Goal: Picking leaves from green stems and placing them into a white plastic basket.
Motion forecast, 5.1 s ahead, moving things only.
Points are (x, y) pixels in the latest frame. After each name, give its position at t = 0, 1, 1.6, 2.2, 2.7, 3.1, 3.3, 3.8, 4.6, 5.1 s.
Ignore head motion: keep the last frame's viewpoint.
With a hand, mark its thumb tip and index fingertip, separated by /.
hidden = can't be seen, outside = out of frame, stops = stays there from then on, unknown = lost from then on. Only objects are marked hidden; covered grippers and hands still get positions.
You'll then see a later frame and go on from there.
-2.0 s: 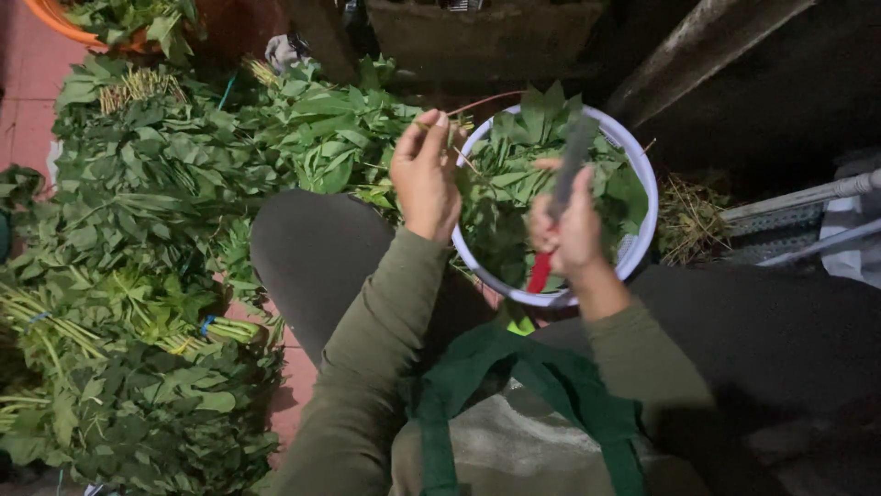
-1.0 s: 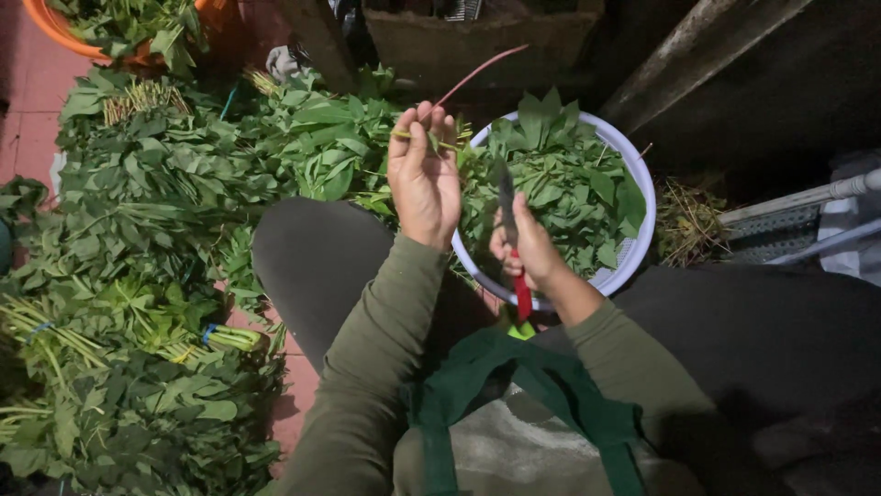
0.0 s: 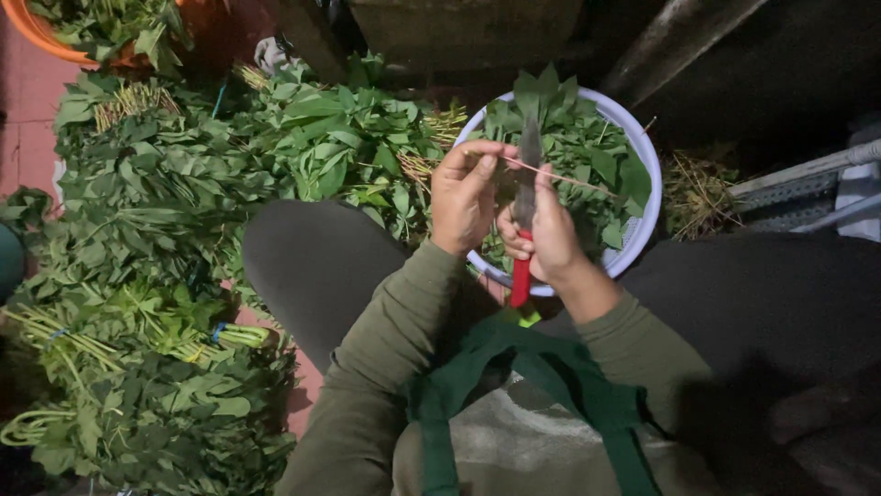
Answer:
red-handled knife: (526, 214) (544, 203) (597, 186) (570, 172) (558, 171) (521, 198) (500, 208) (515, 209) (525, 194) (523, 210)
leaf sprig with red stalks: (511, 160) (529, 180) hidden hidden hidden hidden hidden hidden hidden hidden
thin leafy sprig: hidden hidden hidden (335, 137) (316, 140) (438, 167) (446, 173) (467, 177) (478, 179) (466, 168)
left hand: (490, 160)/(497, 148) (476, 170)/(472, 145) (406, 176)/(406, 150) (339, 129)/(335, 134) (264, 139)/(292, 127) (385, 149)/(400, 130) (411, 158)/(427, 145) (437, 180)/(451, 164) (455, 183)/(477, 177) (414, 171)/(439, 159)
right hand: (551, 171)/(512, 227) (524, 179)/(524, 181) (568, 159)/(590, 129) (533, 167)/(549, 137) (537, 160)/(542, 135) (499, 186)/(491, 170) (507, 182)/(482, 168) (515, 176)/(498, 176) (532, 168)/(513, 175) (536, 167)/(500, 166)

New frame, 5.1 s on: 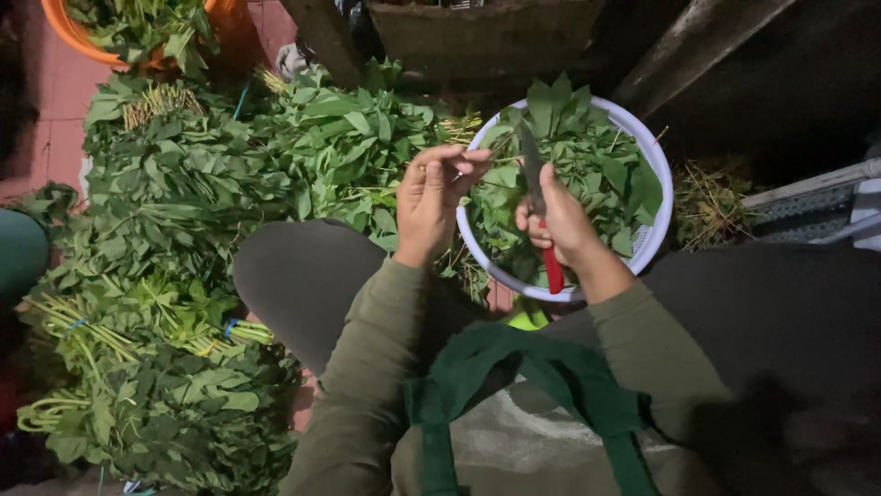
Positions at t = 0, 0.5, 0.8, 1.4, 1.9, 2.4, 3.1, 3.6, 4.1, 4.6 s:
red-handled knife: (540, 207) (558, 197) (570, 186) (570, 190) (544, 203) (581, 187) (658, 153) (637, 160) (626, 157) (623, 158)
thin leafy sprig: (485, 163) (477, 158) (477, 160) (465, 147) (475, 147) (537, 185) hidden hidden hidden hidden
bunch of leafy stems: (397, 175) (397, 175) (397, 175) (397, 175) (397, 175) (397, 175) (397, 175) (394, 175) (308, 116) (372, 156)
left hand: (433, 164)/(458, 153) (414, 165)/(437, 150) (423, 163)/(449, 151) (405, 155)/(426, 139) (418, 159)/(438, 151) (486, 168)/(503, 151) (376, 130)/(383, 130) (411, 185)/(422, 168) (313, 111)/(294, 93) (397, 161)/(384, 131)
right hand: (554, 164)/(517, 163) (570, 156)/(546, 176) (600, 142)/(556, 134) (597, 156)/(559, 158) (563, 159)/(533, 179) (527, 190)/(532, 193) (622, 138)/(647, 108) (602, 150)/(622, 121) (590, 151)/(606, 122) (590, 150)/(603, 123)

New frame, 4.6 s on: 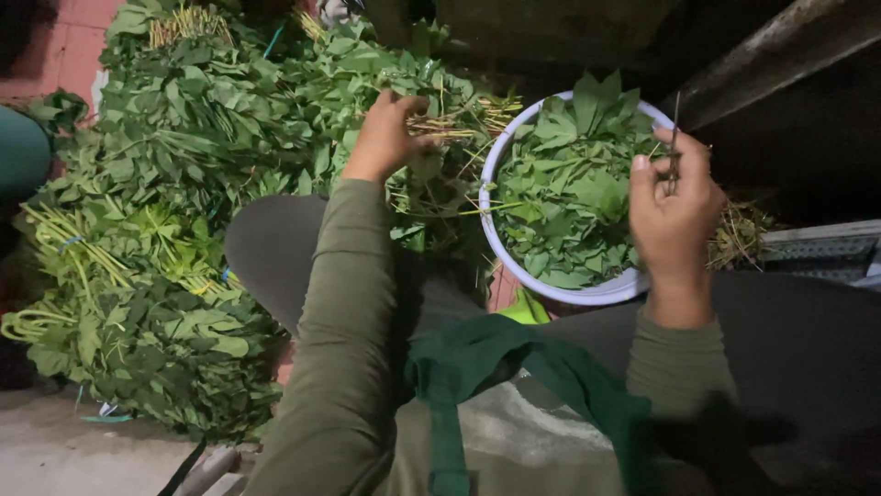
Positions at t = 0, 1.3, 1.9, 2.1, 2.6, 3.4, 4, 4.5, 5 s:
red-handled knife: (673, 172) (629, 174) (607, 208) (601, 206) (638, 201) (611, 203) (595, 199) (592, 200) (616, 194)
bunch of leafy stems: (413, 127) (433, 142) stops
leaf sprig with red stalks: hidden (517, 133) (542, 150) (540, 146) (541, 146) (563, 174) (550, 157) stops
left hand: (433, 138)/(425, 104) (508, 132)/(505, 119) (522, 144)/(505, 151) (526, 144)/(518, 144) (524, 144)/(521, 142) (555, 174)/(558, 168) (540, 157)/(536, 148) (519, 148)/(511, 143) (527, 158)/(512, 149)
right hand: (640, 158)/(660, 133) (589, 179)/(594, 157) (627, 167)/(583, 167) (627, 163)/(580, 177) (668, 156)/(629, 154) (639, 160)/(606, 178) (627, 172)/(585, 158) (600, 192)/(583, 178) (634, 171)/(598, 164)

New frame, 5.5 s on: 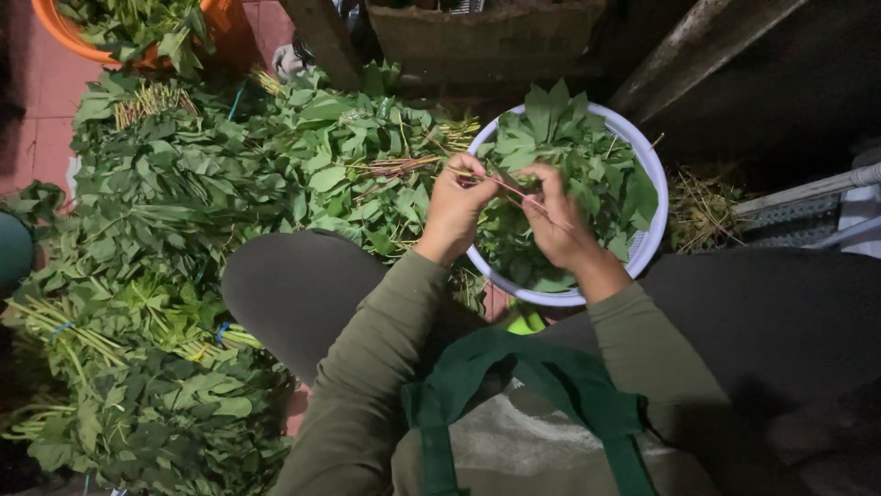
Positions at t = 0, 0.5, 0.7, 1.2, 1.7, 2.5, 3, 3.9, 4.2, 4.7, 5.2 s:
red-handled knife: (578, 188) (583, 187) (588, 181) (589, 189) (567, 189) (582, 194) (554, 202) (581, 198) (544, 211) (536, 213) (564, 202)
leaf sprig with red stalks: (502, 185) (513, 183) (507, 183) (507, 185) (508, 184) (493, 163) (481, 158) (486, 154) (499, 159) (482, 165) (480, 170)
left hand: (497, 180)/(480, 175) (500, 184)/(483, 183) (494, 185)/(475, 183) (493, 186)/(473, 184) (499, 187)/(479, 185) (471, 172)/(450, 172) (463, 160)/(457, 145) (464, 164)/(467, 158) (480, 168)/(484, 154) (457, 158)/(474, 143) (475, 162)/(492, 163)
right hand: (525, 196)/(528, 170) (580, 156)/(581, 153) (602, 149)/(585, 132) (598, 152)/(576, 165) (556, 165)/(548, 171) (592, 152)/(567, 161) (579, 158)/(535, 164) (604, 153)/(575, 162) (566, 162)/(513, 164) (553, 169)/(534, 221) (576, 158)/(555, 184)

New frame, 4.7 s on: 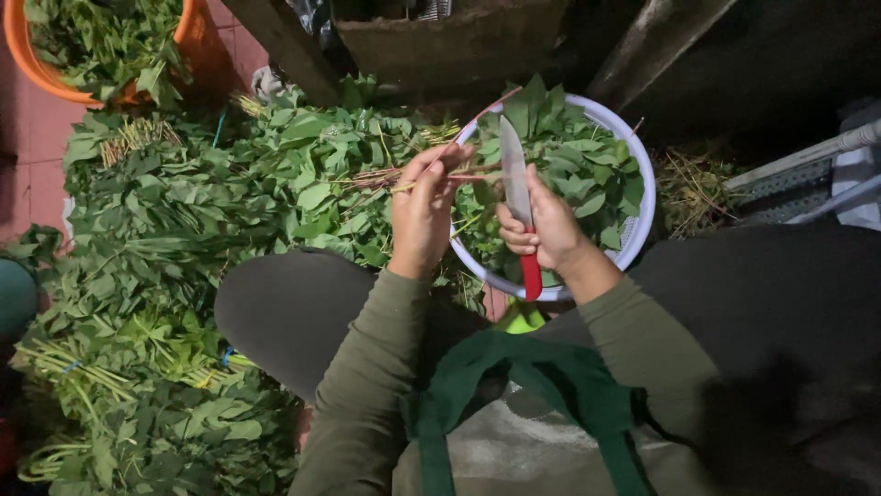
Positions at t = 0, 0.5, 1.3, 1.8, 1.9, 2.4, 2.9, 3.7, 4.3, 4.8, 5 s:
red-handled knife: (520, 211) (550, 197) (740, 137) (700, 122) (696, 121) (563, 183) (565, 178) (579, 167) (523, 199) (542, 191) (586, 184)
leaf sprig with red stalks: (461, 168) (460, 173) (768, 97) hidden hidden hidden hidden hidden hidden hidden hidden
leaf sprig with green stem: hidden hidden hidden (385, 161) (362, 161) (417, 165) (475, 177) (425, 176) (440, 180) (458, 183) (414, 181)
left hand: (435, 163)/(451, 147) (454, 166)/(471, 165) (456, 183)/(451, 171) (385, 150)/(388, 147) (340, 139)/(337, 162) (377, 159)/(392, 156) (455, 192)/(466, 179) (420, 171)/(418, 155) (422, 167)/(424, 152) (448, 176)/(448, 163) (390, 167)/(391, 157)
right hand: (534, 166)/(519, 219) (558, 152)/(540, 180) (748, 106)/(776, 107) (655, 141)/(723, 94) (650, 139)/(706, 91) (576, 151)/(549, 120) (577, 148)/(551, 167) (561, 154)/(548, 157) (512, 187)/(496, 186) (540, 169)/(535, 172) (600, 135)/(570, 152)

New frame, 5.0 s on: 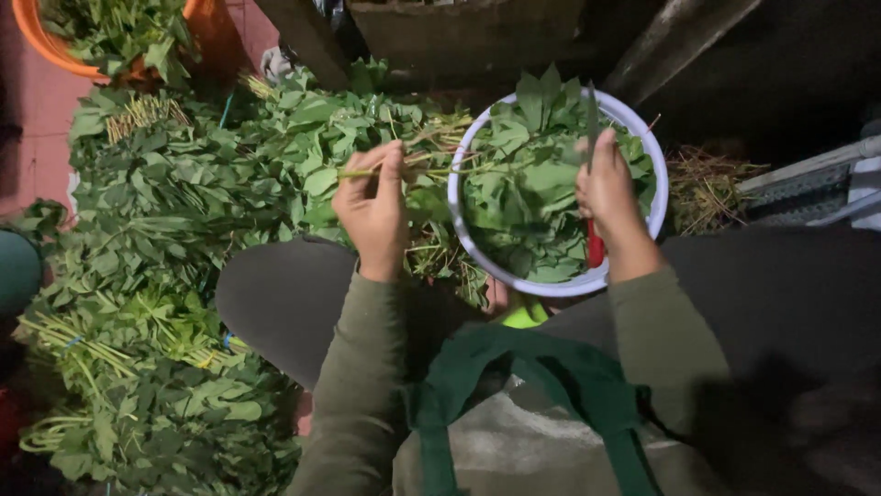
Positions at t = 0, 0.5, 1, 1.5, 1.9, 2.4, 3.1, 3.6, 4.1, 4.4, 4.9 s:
red-handled knife: (593, 179) (531, 203) (549, 187) (580, 190) (481, 240) (549, 201) (627, 190) (640, 170) (642, 180) (616, 172) (558, 180)
leaf sprig with green stem: (420, 171) (422, 169) (437, 180) (384, 166) (431, 204) (441, 208) (532, 210) (521, 207) (510, 191) (474, 176) (486, 189)
left hand: (396, 156)/(396, 146) (394, 156)/(396, 144) (413, 170)/(413, 160) (305, 161)/(318, 148) (350, 168)/(366, 159) (379, 156)/(400, 149) (525, 218)/(534, 210) (512, 215)/(519, 237) (485, 174)/(488, 210) (462, 166)/(465, 196) (481, 172)/(476, 201)
right hand: (610, 129)/(578, 146) (545, 158)/(504, 175) (559, 152)/(537, 176) (577, 149)/(568, 159) (493, 202)/(476, 246) (574, 153)/(535, 180) (662, 146)/(624, 193) (683, 130)/(640, 155) (687, 138)/(641, 181) (652, 123)/(598, 164) (571, 159)/(541, 174)

